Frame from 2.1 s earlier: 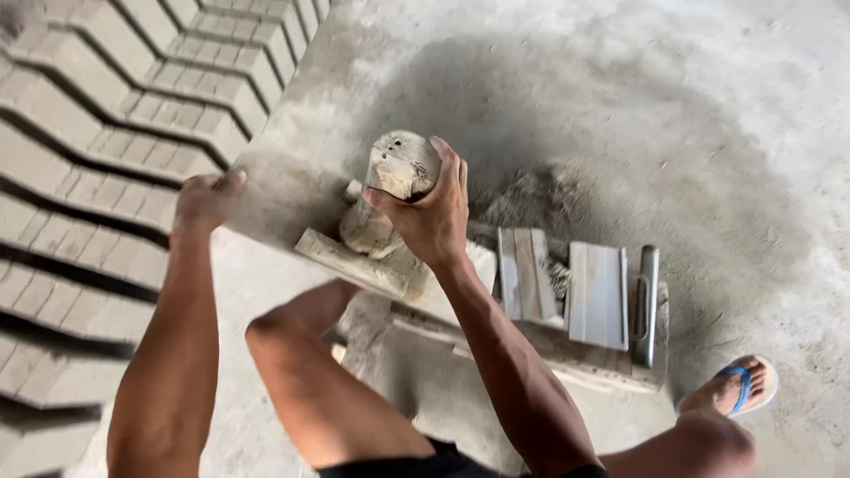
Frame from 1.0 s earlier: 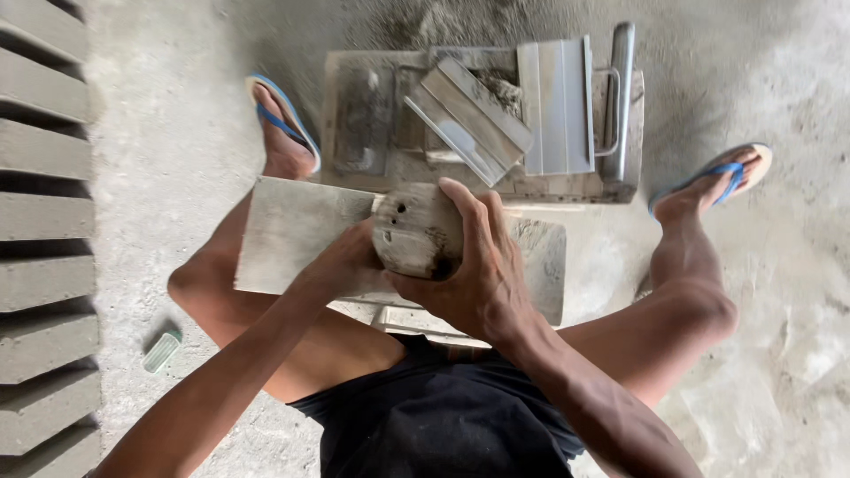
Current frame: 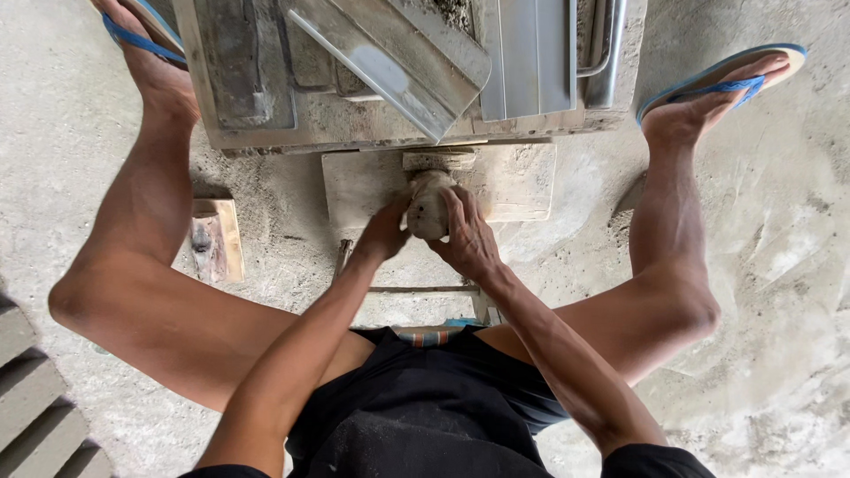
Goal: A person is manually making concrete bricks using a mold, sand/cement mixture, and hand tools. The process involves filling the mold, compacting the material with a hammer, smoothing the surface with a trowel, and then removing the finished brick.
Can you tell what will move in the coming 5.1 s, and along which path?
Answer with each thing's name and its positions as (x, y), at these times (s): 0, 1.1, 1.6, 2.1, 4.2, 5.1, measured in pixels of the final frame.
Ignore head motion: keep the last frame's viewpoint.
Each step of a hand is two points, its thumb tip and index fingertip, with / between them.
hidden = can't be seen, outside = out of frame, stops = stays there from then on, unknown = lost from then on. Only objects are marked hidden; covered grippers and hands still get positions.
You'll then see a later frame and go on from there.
stained flat metal scraper: (392, 56) (392, 56) outside hidden outside (203, 201)
gray flat metal scraper: (527, 57) (527, 57) outside hidden (616, 6) (194, 243)
left hand: (413, 233)/(416, 191) (320, 84)/(330, 114) outside unknown
right hand: (431, 247)/(445, 194) (591, 64)/(593, 48) outside unknown

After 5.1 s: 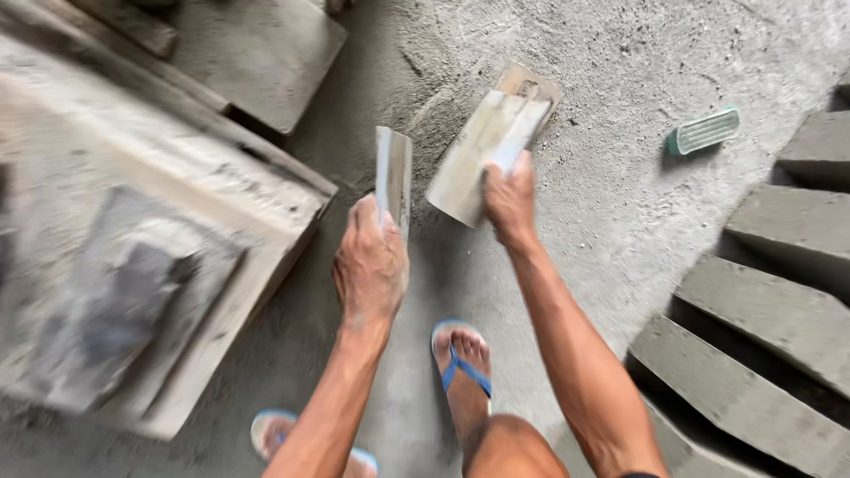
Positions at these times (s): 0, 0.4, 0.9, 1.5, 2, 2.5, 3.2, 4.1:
stained flat metal scraper: (393, 186) (332, 217) (325, 304) (306, 310) (302, 318) (247, 401) (227, 401) outside
gray flat metal scraper: (486, 153) (439, 40) (387, 150) (394, 240) (380, 267) (365, 255) (332, 319) (318, 387)
left hand: (382, 223)/(380, 208) (337, 256)/(321, 230) (324, 340)/(316, 320) (305, 344)/(298, 326) (300, 351)/(296, 331) (244, 437)/(237, 412) (228, 440)/(221, 424) outside
right hand: (489, 165)/(498, 162) (478, 67)/(463, 51) (392, 175)/(364, 161) (401, 263)/(370, 266) (388, 301)/(365, 275) (358, 289)/(375, 299) (332, 333)/(354, 338) (307, 416)/(330, 418)

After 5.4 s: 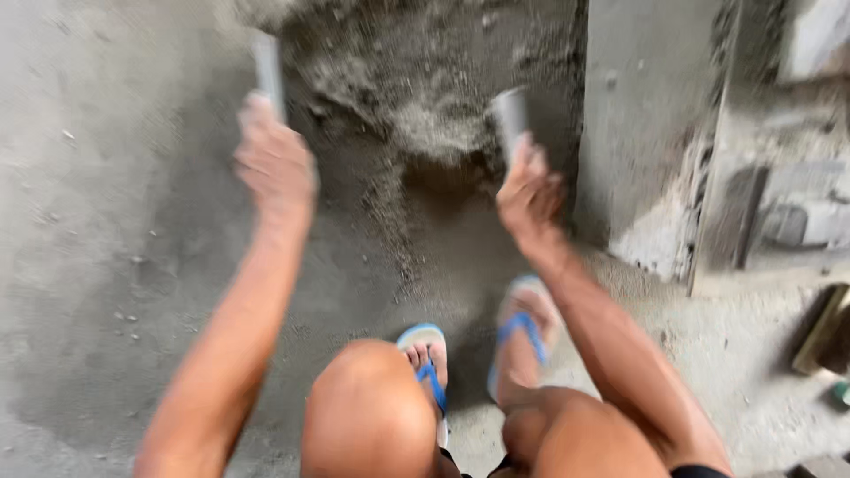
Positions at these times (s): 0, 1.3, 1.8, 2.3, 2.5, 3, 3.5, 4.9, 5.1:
stained flat metal scraper: (268, 77) outside outside (533, 21) outside outside outside (533, 23) (534, 15)
gray flat metal scraper: (511, 130) outside (562, 101) (574, 81) (564, 73) (557, 64) (570, 137) (572, 70) (572, 73)
left hand: (280, 140)/(255, 110) outside outside outside/(518, 11) outside outside outside outside/(516, 2) unknown
right hand: (519, 171)/(526, 145) outside (556, 137)/(559, 140) (567, 130)/(583, 89) (565, 123)/(578, 82) (555, 128)/(569, 75) (570, 170)/(576, 140) (567, 121)/(577, 80) (573, 114)/(587, 74)

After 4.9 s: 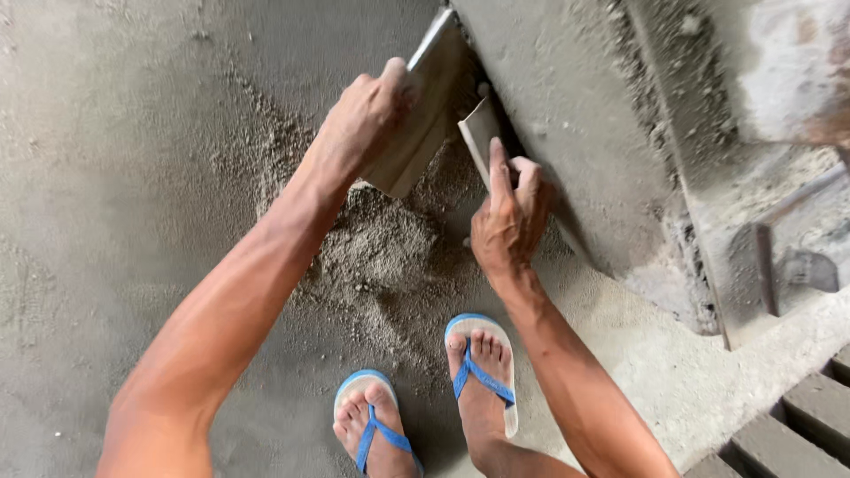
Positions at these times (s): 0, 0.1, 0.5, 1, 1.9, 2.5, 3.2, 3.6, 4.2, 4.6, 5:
stained flat metal scraper: (420, 109) (416, 100) (405, 76) (385, 138) (184, 155) (217, 273) (252, 299) (194, 326) (255, 242) (220, 176) (255, 85)
gray flat metal scraper: (486, 143) (488, 149) (480, 127) (461, 143) (516, 216) (366, 162) (380, 246) (390, 343) (321, 227) (447, 167) (457, 182)
right hand: (509, 195)/(498, 154) (512, 187)/(505, 148) (502, 180)/(498, 129) (479, 185)/(471, 148) (514, 269)/(526, 231) (382, 179)/(381, 154) (415, 300)/(418, 303) (411, 333)/(408, 335) (381, 265)/(344, 227) (467, 204)/(466, 203) (485, 219)/(497, 217)

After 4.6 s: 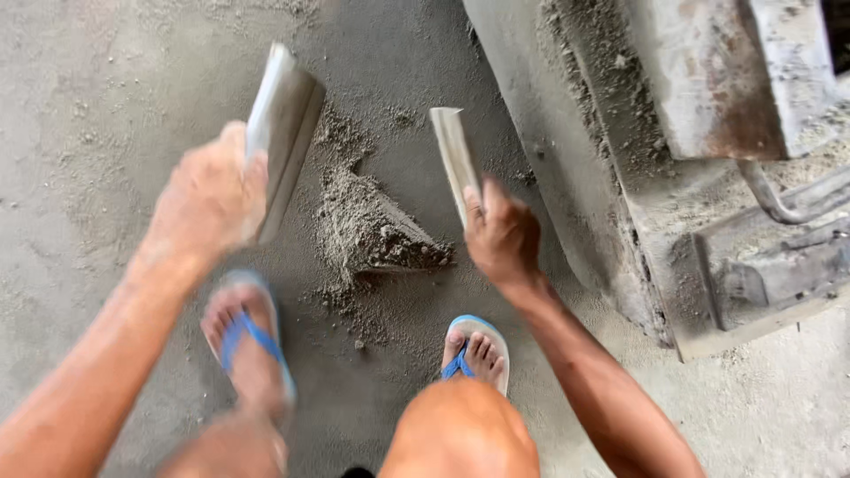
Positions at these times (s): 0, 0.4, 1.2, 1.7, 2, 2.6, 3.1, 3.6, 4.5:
stained flat metal scraper: (283, 139) (322, 81) (369, 87) (383, 62) (356, 46) (374, 63) (424, 69) (389, 62) (367, 19)
gray flat metal scraper: (457, 162) (462, 175) (470, 136) (442, 108) (497, 130) (487, 146) (500, 120) (479, 106) (497, 139)
left hand: (257, 153)/(248, 167) (298, 76)/(290, 84) (340, 67)/(355, 57) (357, 73)/(359, 48) (332, 62)/(343, 47) (353, 63)/(360, 54) (399, 79)/(408, 75) (367, 67)/(372, 62) (344, 36)/(342, 19)
right hand: (469, 195)/(470, 196) (478, 207)/(491, 208) (498, 169)/(495, 103) (461, 166)/(471, 133) (524, 212)/(523, 171) (491, 175)/(487, 143) (505, 142)/(501, 130) (485, 134)/(475, 117) (492, 170)/(482, 149)

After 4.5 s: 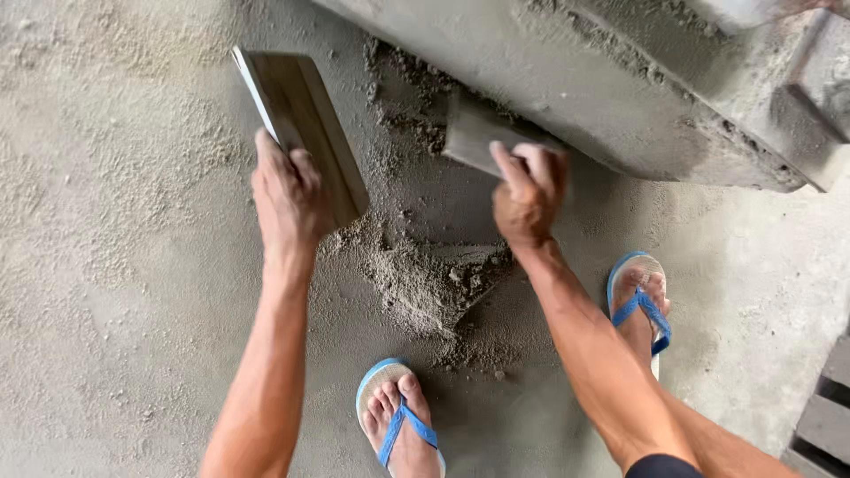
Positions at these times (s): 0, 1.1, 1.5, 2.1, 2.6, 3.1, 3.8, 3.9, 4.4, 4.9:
stained flat metal scraper: (303, 137) (262, 159) (273, 134) (322, 146) (383, 176) (267, 233) outside (1, 316) (255, 252) (230, 172)
gray flat metal scraper: (494, 139) (417, 102) (422, 95) (456, 172) (461, 214) (447, 235) (294, 129) (232, 100) (407, 148) (410, 106)
left hand: (298, 169)/(281, 155) (241, 178)/(246, 175) (265, 166)/(261, 155) (310, 165)/(300, 159) (352, 196)/(347, 154) (253, 266)/(235, 245) outside outside (246, 283)/(256, 276) (217, 193)/(221, 184)
right hand: (511, 168)/(488, 158) (438, 114)/(416, 101) (433, 109)/(411, 99) (470, 181)/(440, 171) (473, 223)/(449, 212) (465, 247)/(431, 237) (313, 147)/(291, 138) (245, 107)/(247, 115) (443, 182)/(415, 170) (423, 110)/(409, 113)

